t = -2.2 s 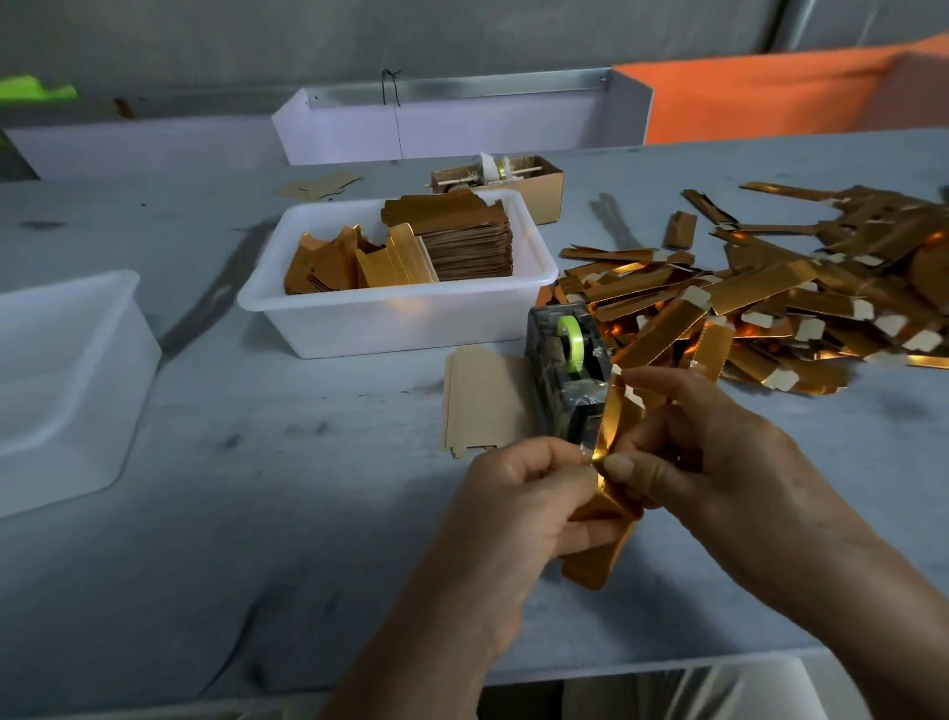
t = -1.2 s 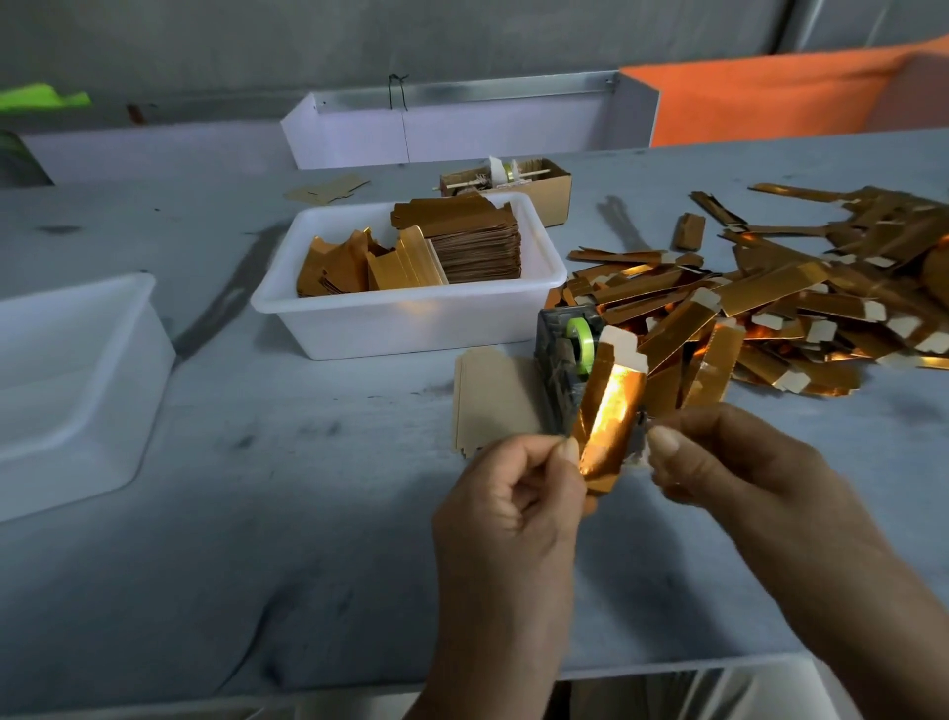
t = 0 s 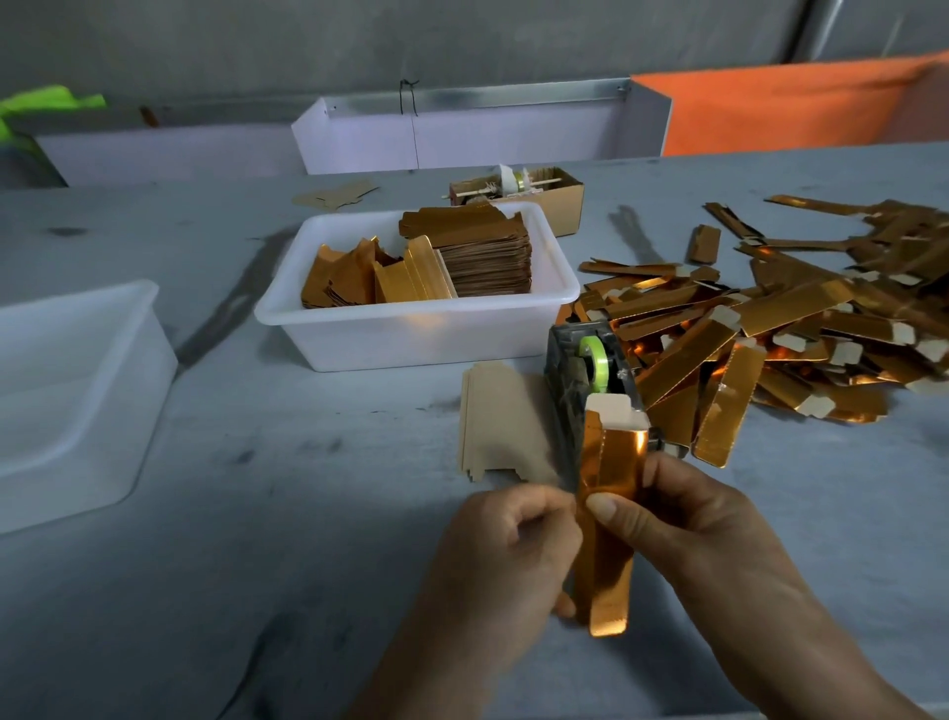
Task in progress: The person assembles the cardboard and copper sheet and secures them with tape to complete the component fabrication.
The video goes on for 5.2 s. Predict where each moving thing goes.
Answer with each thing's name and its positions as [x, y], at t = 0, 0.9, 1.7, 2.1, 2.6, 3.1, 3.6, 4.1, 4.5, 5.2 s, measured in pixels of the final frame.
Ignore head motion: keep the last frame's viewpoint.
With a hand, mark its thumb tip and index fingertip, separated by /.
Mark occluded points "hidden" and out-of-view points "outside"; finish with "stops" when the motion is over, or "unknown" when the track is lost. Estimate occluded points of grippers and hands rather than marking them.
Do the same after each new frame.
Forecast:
copper foil cardboard sleeve: [611, 515] [650, 309] stops
copper foil cardboard sleeve: [507, 423] [493, 491] [474, 464] [521, 497] [528, 508] [521, 518] [572, 565] [574, 530] [602, 520] [577, 479]
left hand: [570, 497]/[603, 519] [503, 505]/[450, 432] [463, 474]/[485, 466] [529, 510]/[526, 488] [544, 500]/[527, 473] [554, 501]/[572, 525] [581, 546]/[605, 504] [559, 526]/[550, 515] [581, 572]/[567, 548] [545, 492]/[547, 507]
right hand: [603, 510]/[580, 489] [766, 414]/[748, 382] [583, 523]/[569, 495] [572, 523]/[550, 522] [556, 513]/[565, 498] [557, 530]/[528, 488] [563, 507]/[539, 492] [568, 489]/[542, 488] [563, 502]/[560, 509] [687, 384]/[654, 410]

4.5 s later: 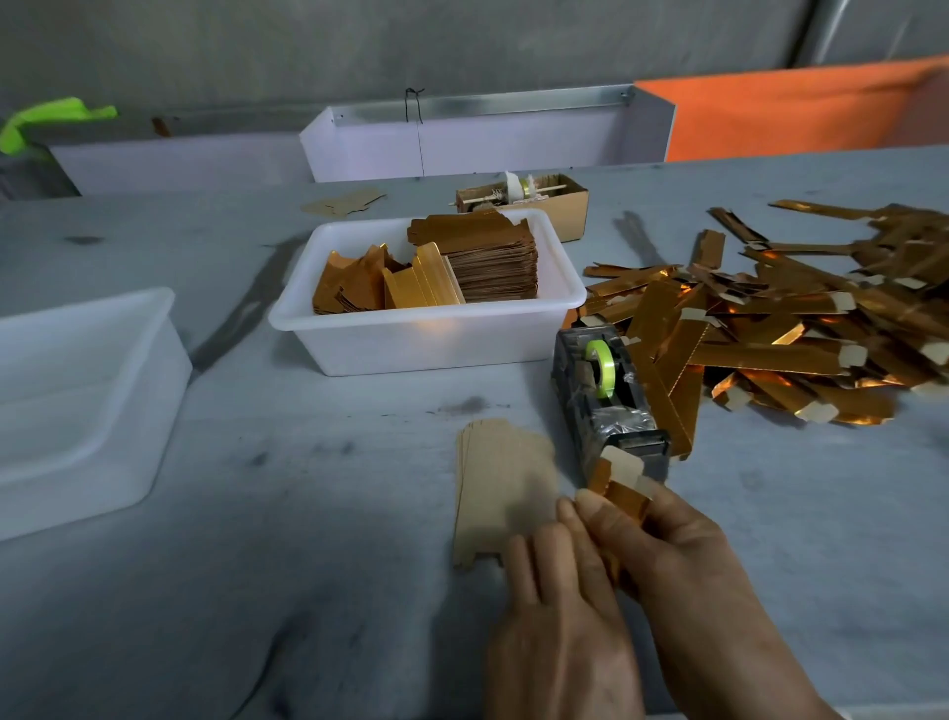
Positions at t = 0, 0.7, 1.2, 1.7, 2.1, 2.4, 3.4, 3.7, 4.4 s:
copper foil cardboard sleeve: [611, 520] [585, 480] [625, 524] [641, 522] [652, 527] [649, 532] [653, 517] [586, 491] [600, 498]
left hand: [590, 571]/[576, 548] [555, 493]/[557, 507] [578, 521]/[596, 521] [588, 503]/[617, 480] [603, 501]/[629, 473] [603, 505]/[626, 468] [609, 496]/[628, 474] [583, 468]/[576, 478] [595, 492]/[602, 496]
right hand: [573, 502]/[569, 509] [693, 387]/[661, 412] [624, 416]/[619, 433] [648, 430]/[646, 453] [636, 451]/[636, 472] [632, 453]/[632, 469] [711, 454]/[704, 457] [741, 511]/[701, 475] [614, 509]/[612, 410]

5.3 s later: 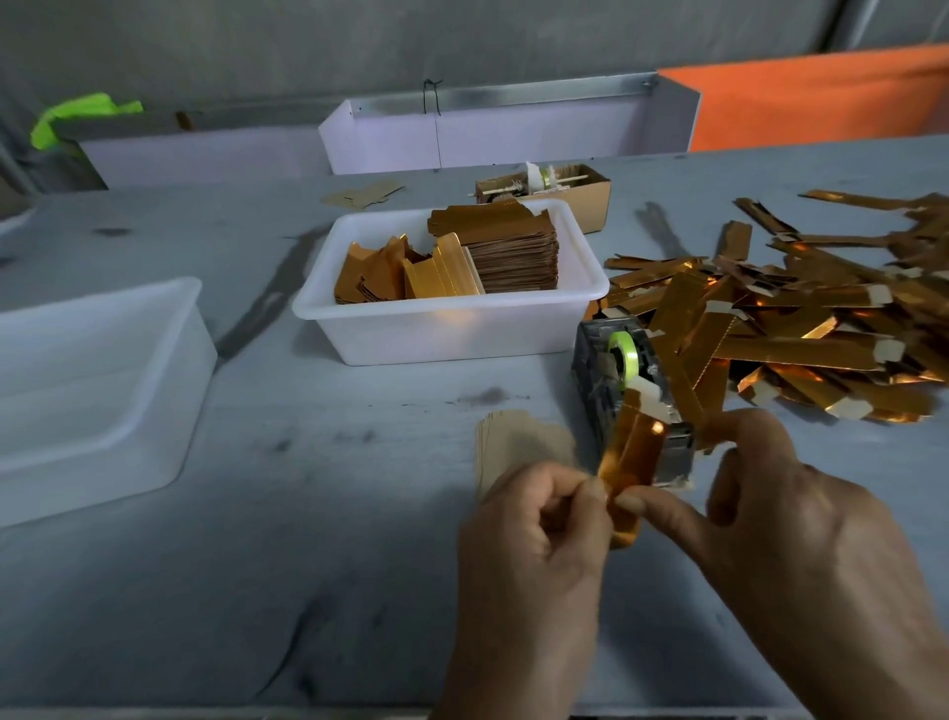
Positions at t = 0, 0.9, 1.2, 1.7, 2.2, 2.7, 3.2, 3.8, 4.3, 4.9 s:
copper foil cardboard sleeve: [629, 468] [650, 524] [751, 319] [740, 294] stops
copper foil cardboard sleeve: [520, 445] [520, 445] [531, 486] [495, 450] [512, 451] [552, 465] [572, 488] [558, 473] [595, 537] [625, 511]
copper foil cardboard sleeve: hidden hidden hidden hidden [589, 492] [502, 464] stops
left hand: [602, 482]/[618, 505] [621, 487]/[625, 543] [553, 482]/[493, 451] [507, 459]/[486, 444] [516, 449]/[512, 445] [516, 462]/[551, 450] [578, 502]/[586, 475] [596, 480]/[594, 474] [614, 518]/[629, 502] [595, 547]/[591, 513]
right hand: [619, 523]/[674, 442] [644, 517]/[622, 489] [788, 276]/[761, 285] [721, 483]/[707, 439] [598, 514]/[597, 491] [663, 460]/[598, 483] [639, 506]/[601, 493] [604, 520]/[597, 500] [627, 514]/[602, 482] [601, 494]/[600, 503]

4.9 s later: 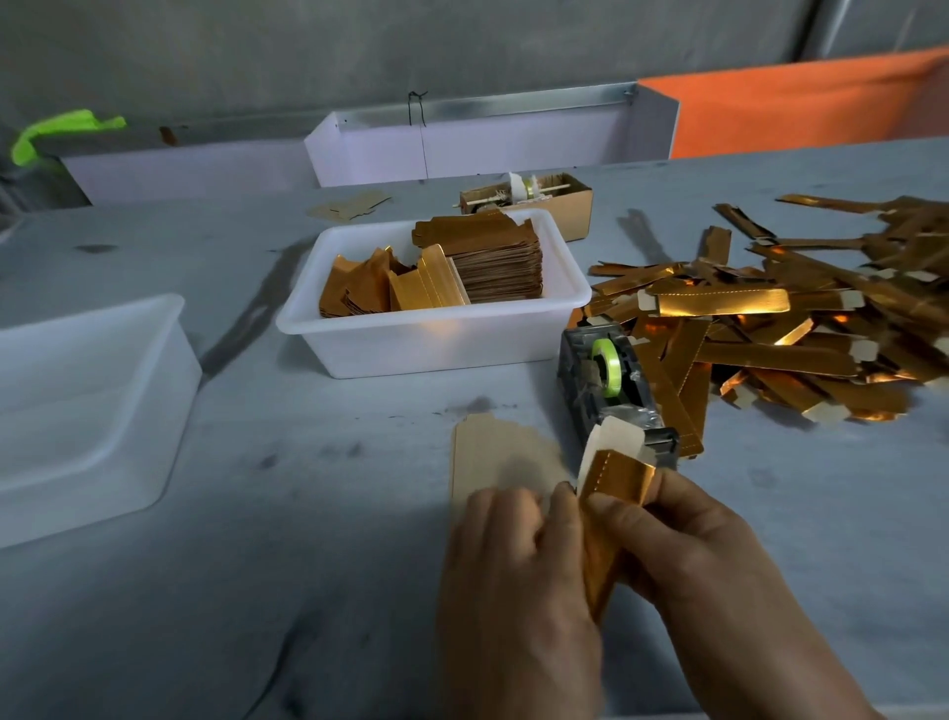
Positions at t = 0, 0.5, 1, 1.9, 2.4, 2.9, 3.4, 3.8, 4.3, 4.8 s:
copper foil cardboard sleeve: [608, 520] [624, 551] [622, 560] [607, 453] [605, 456] [641, 459] [644, 461] [641, 487] [651, 506] [667, 466]
left hand: [581, 555]/[577, 522] [600, 561]/[607, 558] [618, 550]/[619, 559] [588, 431]/[607, 441] [592, 436]/[606, 445] [625, 420]/[632, 432] [633, 433]/[639, 450] [632, 476]/[639, 480] [638, 485]/[651, 499] [636, 484]/[661, 501]
right hand: [585, 502]/[584, 512] [604, 527]/[592, 529] [627, 473]/[577, 511] [630, 417]/[629, 431] [649, 425]/[646, 454] [646, 452]/[644, 464] [710, 434]/[699, 446] [695, 507]/[637, 492] [647, 494]/[650, 383] [636, 494]/[665, 357]

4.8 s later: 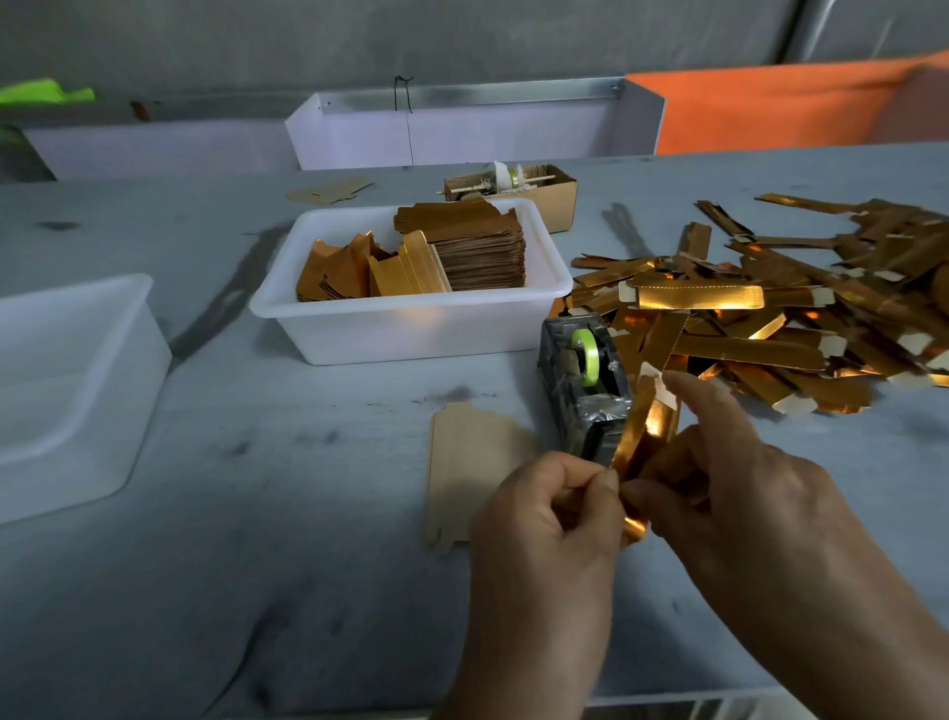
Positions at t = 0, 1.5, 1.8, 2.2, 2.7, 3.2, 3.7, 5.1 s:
copper foil cardboard sleeve: [641, 453] [747, 349] stops
copper foil cardboard sleeve: [474, 465] [475, 473] [462, 456] [533, 484] [542, 492] [529, 499] [572, 550] [597, 528]
left hand: [610, 471]/[634, 487] [466, 460]/[434, 453] [427, 427]/[442, 453] [517, 449]/[521, 474] [561, 472]/[546, 458] [551, 464]/[571, 498] [576, 520]/[566, 487] [588, 527]/[594, 530]
right hand: [610, 480]/[642, 345] [733, 372]/[752, 329] [680, 430]/[675, 381] [579, 496]/[545, 481] [575, 496]/[577, 485] [557, 514]/[537, 472] [580, 514]/[551, 483] [617, 440]/[583, 504]

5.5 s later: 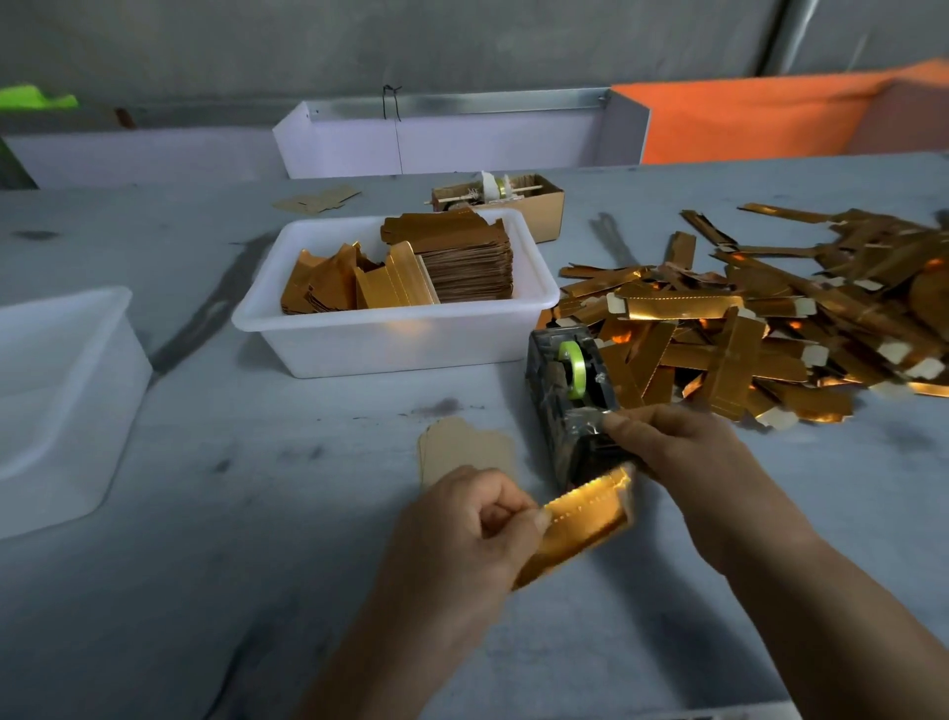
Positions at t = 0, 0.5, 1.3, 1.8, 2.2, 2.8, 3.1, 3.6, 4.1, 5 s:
copper foil cardboard sleeve: [571, 527] [602, 508] [604, 502] [570, 498] [575, 541] [585, 562] [591, 493] [598, 492] [613, 517] [754, 367]
left hand: [549, 507]/[533, 528] [567, 515]/[568, 524] [569, 517]/[579, 513] [547, 479]/[554, 493] [579, 492]/[584, 498] [574, 494]/[585, 521] [573, 495]/[587, 520] [565, 493]/[568, 507] [489, 482]/[456, 537] [442, 458]/[462, 452]
right hand: [606, 415]/[596, 431] [596, 410]/[592, 428] [603, 454]/[602, 469] [649, 519]/[603, 503] [582, 503]/[565, 452] [582, 498]/[604, 416] [568, 498]/[618, 469] [579, 538]/[565, 526] [627, 499]/[590, 482] [582, 515]/[578, 475]

